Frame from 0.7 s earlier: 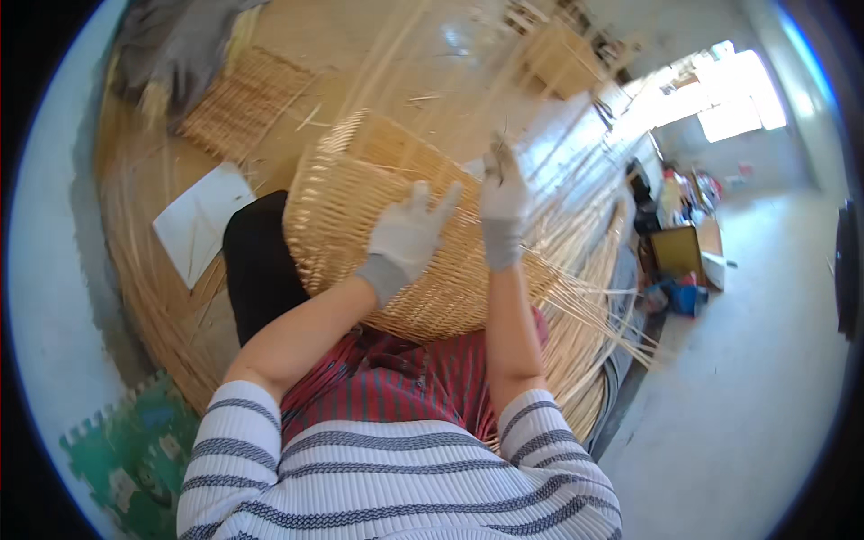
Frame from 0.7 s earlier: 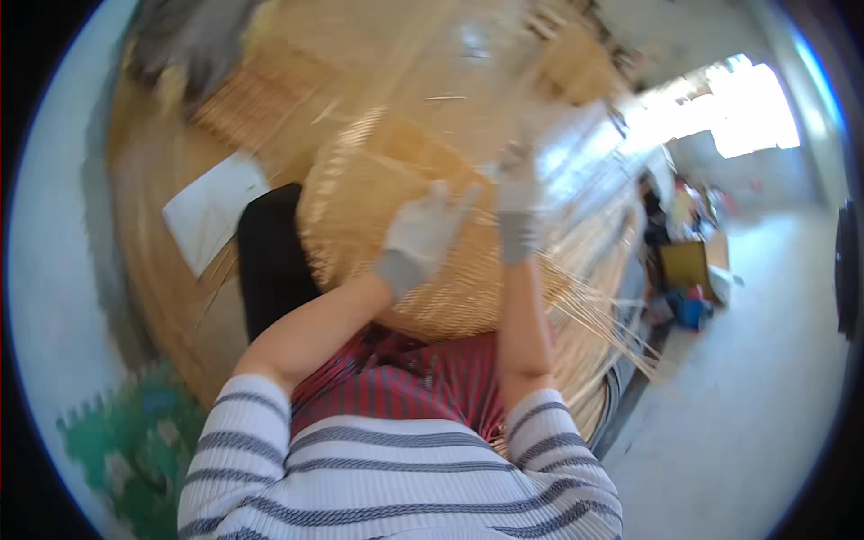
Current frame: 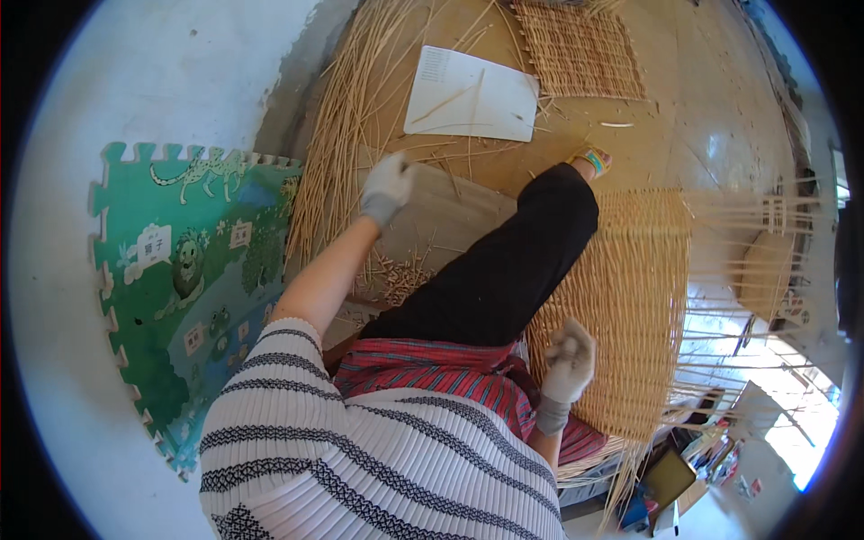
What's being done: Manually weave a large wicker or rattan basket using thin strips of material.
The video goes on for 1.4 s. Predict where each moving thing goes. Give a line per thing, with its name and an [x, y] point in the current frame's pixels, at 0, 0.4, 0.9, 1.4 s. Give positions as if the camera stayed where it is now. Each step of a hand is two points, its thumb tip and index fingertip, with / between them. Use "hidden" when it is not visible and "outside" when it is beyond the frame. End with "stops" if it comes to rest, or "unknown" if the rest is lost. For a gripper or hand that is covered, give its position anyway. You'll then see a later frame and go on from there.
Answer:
thin wicker strip: hidden hidden [405, 152] [641, 100]
left hand: [416, 172]/[414, 168] [398, 223]/[390, 207] [402, 133]/[404, 129] [671, 172]/[673, 163]
right hand: [572, 340]/[573, 325] [539, 325]/[532, 316] [519, 325]/[514, 298] [557, 327]/[559, 305]

